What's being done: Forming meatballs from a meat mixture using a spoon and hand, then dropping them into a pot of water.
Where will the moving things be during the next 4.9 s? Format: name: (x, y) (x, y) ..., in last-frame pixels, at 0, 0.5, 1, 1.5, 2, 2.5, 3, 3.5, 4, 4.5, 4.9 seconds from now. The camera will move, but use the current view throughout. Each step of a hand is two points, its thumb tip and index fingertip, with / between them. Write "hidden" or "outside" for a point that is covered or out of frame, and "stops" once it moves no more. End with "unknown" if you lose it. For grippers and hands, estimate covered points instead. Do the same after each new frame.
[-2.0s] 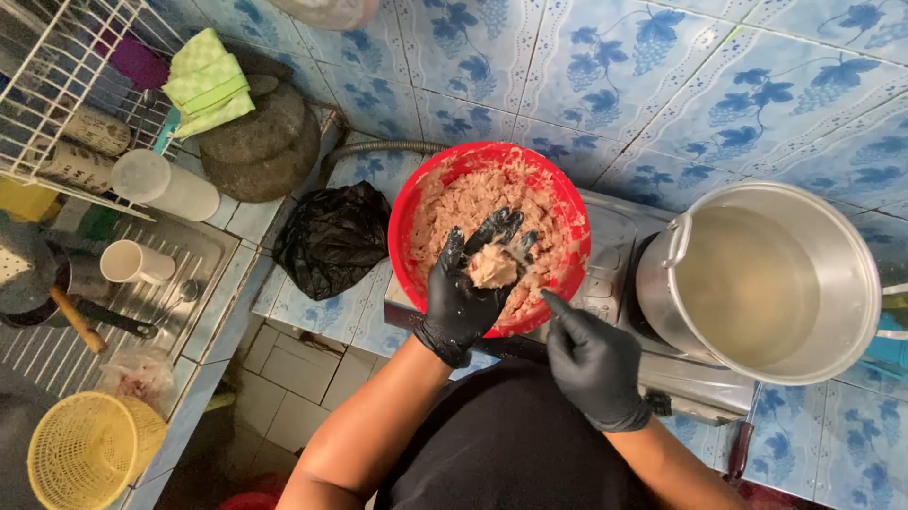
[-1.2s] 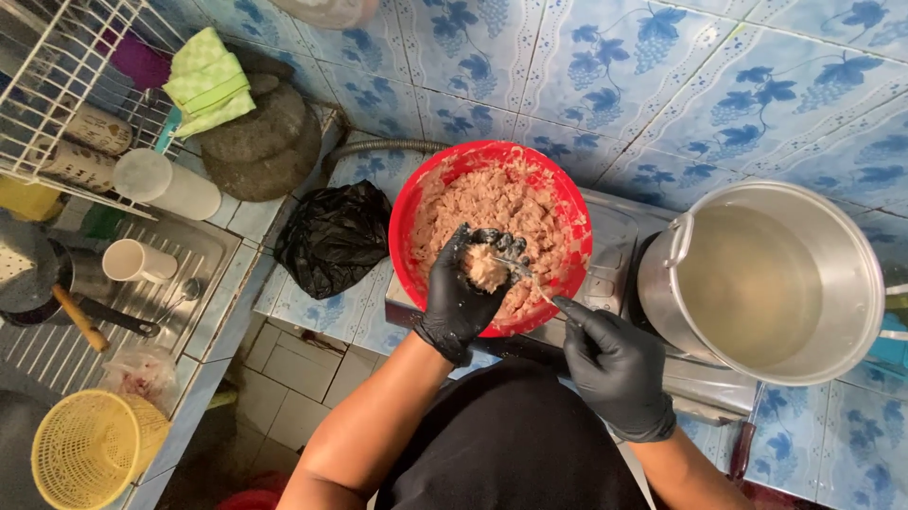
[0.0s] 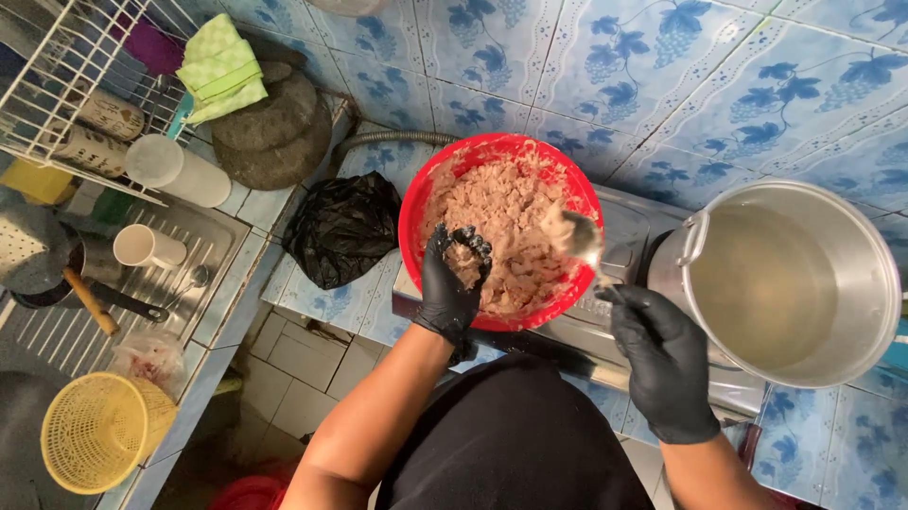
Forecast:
metal spoon: (592, 261) (531, 240) (544, 237) (515, 269) (510, 287) (521, 276) (527, 272) (523, 282) (514, 293) (550, 264) (525, 277)
raw meatball: (463, 261) (476, 263) (488, 264) (484, 264) (489, 274) (483, 259) (489, 265) (492, 261) (481, 263) stops
left hand: (447, 214)/(478, 211) (506, 248)/(509, 233) (509, 247)/(498, 238) (502, 226)/(526, 231) (438, 212)/(510, 203) (444, 200)/(492, 190) (465, 232)/(505, 223) (475, 233)/(499, 234) (472, 229)/(486, 232) (463, 226)/(494, 223) (455, 222)/(508, 201)
right hand: (619, 314)/(609, 295) (554, 276)/(548, 256) (569, 270)/(558, 251) (546, 312)/(531, 294) (545, 320)/(535, 304) (550, 319)/(536, 297) (562, 302)/(551, 286) (560, 310)/(548, 295) (555, 324)/(546, 309) (594, 315)/(584, 291) (565, 319)/(554, 296)

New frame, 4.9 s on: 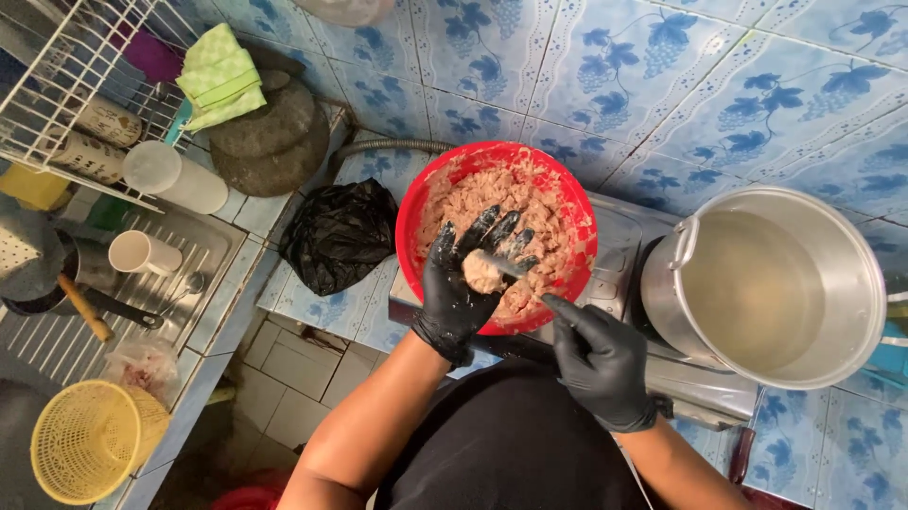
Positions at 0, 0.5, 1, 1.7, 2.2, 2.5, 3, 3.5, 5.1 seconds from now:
metal spoon: (521, 279) (524, 297) (540, 300) (520, 295) (522, 299) (532, 293) (547, 271) (540, 284) (537, 299)
raw meatball: (482, 271) (477, 273) (494, 274) (486, 261) (485, 269) (485, 271) (484, 276) (487, 286) (510, 273)
left hand: (453, 225)/(504, 205) (462, 233)/(497, 222) (475, 235)/(512, 235) (462, 231)/(508, 224) (453, 235)/(502, 221) (462, 238)/(512, 231) (446, 236)/(505, 206) (447, 234)/(508, 216) (444, 234)/(503, 216)
right hand: (561, 320)/(550, 297) (576, 326)/(561, 311) (591, 320)/(581, 312) (566, 329)/(554, 312) (569, 333)/(556, 315) (578, 330)/(568, 310) (582, 321)/(572, 295) (579, 331)/(565, 304) (566, 330)/(550, 309)

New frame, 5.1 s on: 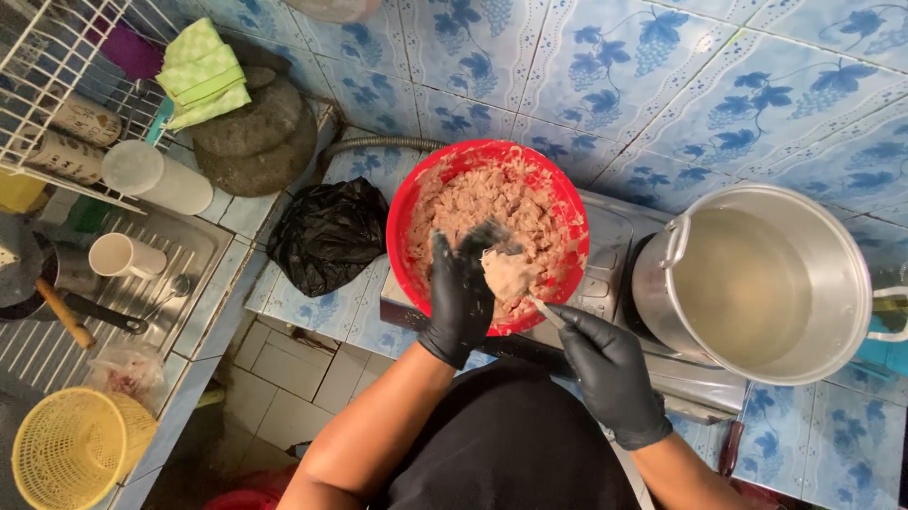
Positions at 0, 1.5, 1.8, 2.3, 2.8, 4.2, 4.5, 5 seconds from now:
metal spoon: (532, 299) (570, 281) (559, 275) (560, 295) (572, 314) (768, 296) (799, 292) (598, 299)
raw meatball: (505, 273) (502, 274) (511, 271) (534, 267) (548, 280) (760, 288) (760, 288) hidden
left hand: (438, 234)/(497, 216) (495, 244)/(517, 231) (465, 235)/(524, 206) (481, 226)/(542, 200) (513, 226)/(584, 222) (507, 274)/(491, 238) (497, 287)/(488, 250) (485, 284)/(477, 259)
right hand: (562, 331)/(545, 310) (615, 335)/(607, 312) (597, 333)/(585, 298) (585, 342)/(579, 310) (607, 351)/(592, 330) (787, 325)/(774, 312) (825, 345)/(811, 316) (635, 329)/(622, 309)

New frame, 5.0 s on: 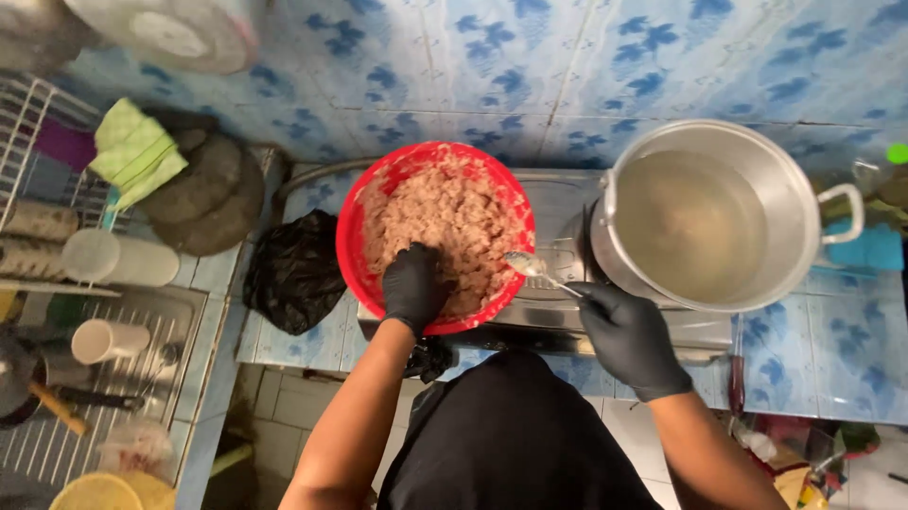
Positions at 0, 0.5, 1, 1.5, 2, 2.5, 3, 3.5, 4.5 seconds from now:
metal spoon: (545, 275) (491, 264) (480, 274) (469, 269) (472, 268) (478, 257) (493, 249) stops
left hand: (451, 286)/(437, 264) (465, 281)/(460, 260) (459, 275)/(455, 252) (442, 276)/(430, 234) (432, 269)/(425, 249) (441, 265)/(436, 251) (439, 264)/(432, 256) (436, 257)/(442, 251) (450, 269)/(448, 249)
right hand: (585, 295)/(570, 278) (510, 290)/(506, 286) (497, 287)/(492, 291) (493, 279)/(494, 296) (497, 282)/(490, 288) (496, 277)/(491, 267) (516, 271)/(506, 258) stops

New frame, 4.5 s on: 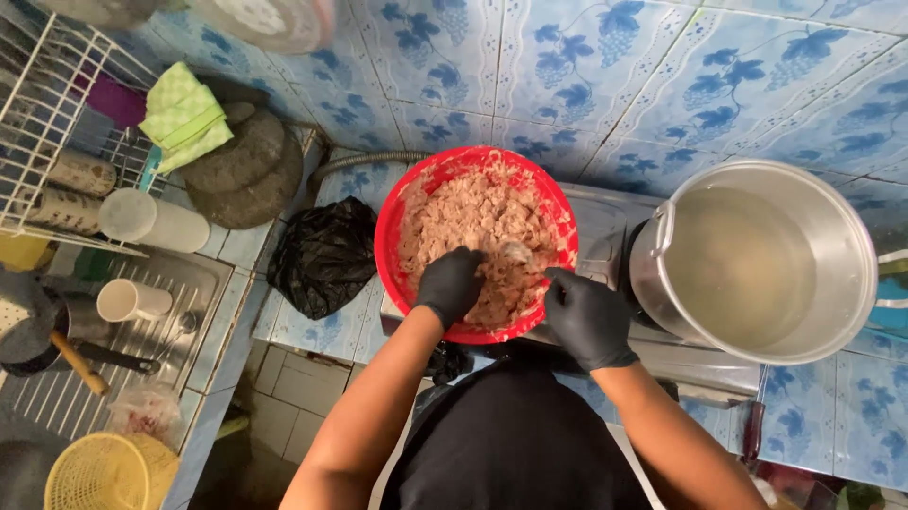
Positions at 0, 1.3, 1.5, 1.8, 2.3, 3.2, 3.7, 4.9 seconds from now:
metal spoon: (528, 261) (538, 269) (536, 268) (540, 269) (543, 268) (542, 266) (544, 270) (512, 289)
left hand: (482, 274)/(482, 253) (457, 263)/(458, 256) (459, 275)/(453, 257) (451, 267)/(446, 244) (486, 259)/(485, 243) (486, 272)/(484, 263) (479, 273)/(464, 242) (460, 239)/(478, 236)
right hand: (554, 285)/(546, 273) (564, 291)/(553, 281) (562, 290)/(551, 280) (568, 289)/(558, 278) (563, 290)/(555, 278) (567, 290)/(559, 279) (570, 292)/(563, 280) (545, 306)/(535, 302)

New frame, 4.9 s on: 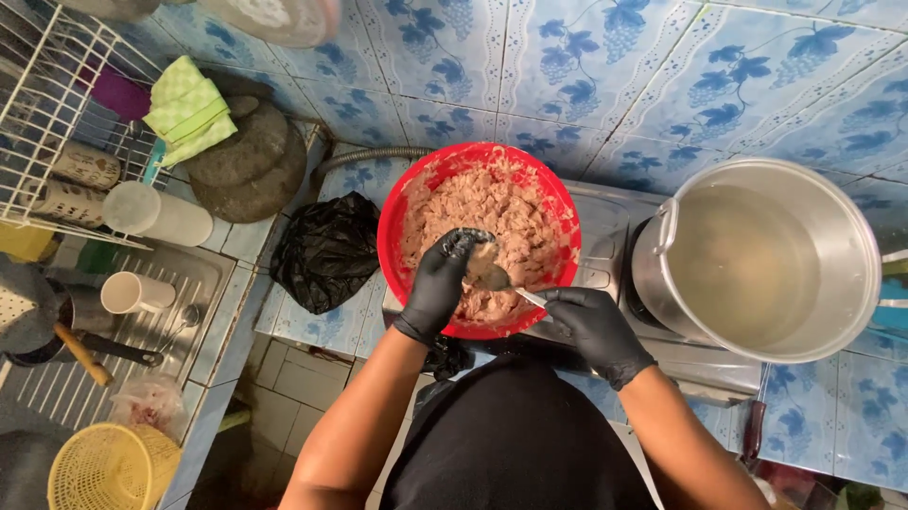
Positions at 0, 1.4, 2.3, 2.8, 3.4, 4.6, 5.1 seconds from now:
metal spoon: (515, 288) (512, 255) (514, 267) (512, 275) (499, 295) (499, 268) (496, 277)
raw meatball: (480, 261) (476, 255) (476, 247) (476, 248) (461, 249) (475, 262) (466, 263)
left hand: (464, 236)/(482, 234) (461, 226)/(482, 225) (463, 214)/(492, 216) (468, 235)/(482, 229) (433, 218)/(482, 203) (464, 235)/(492, 230) (458, 226)/(481, 219)
right hand: (548, 305)/(538, 301) (546, 298)/(534, 281) (551, 308)/(534, 287) (551, 314)/(533, 293) (538, 337)/(525, 311) (540, 326)/(525, 289) (539, 318)/(519, 293)

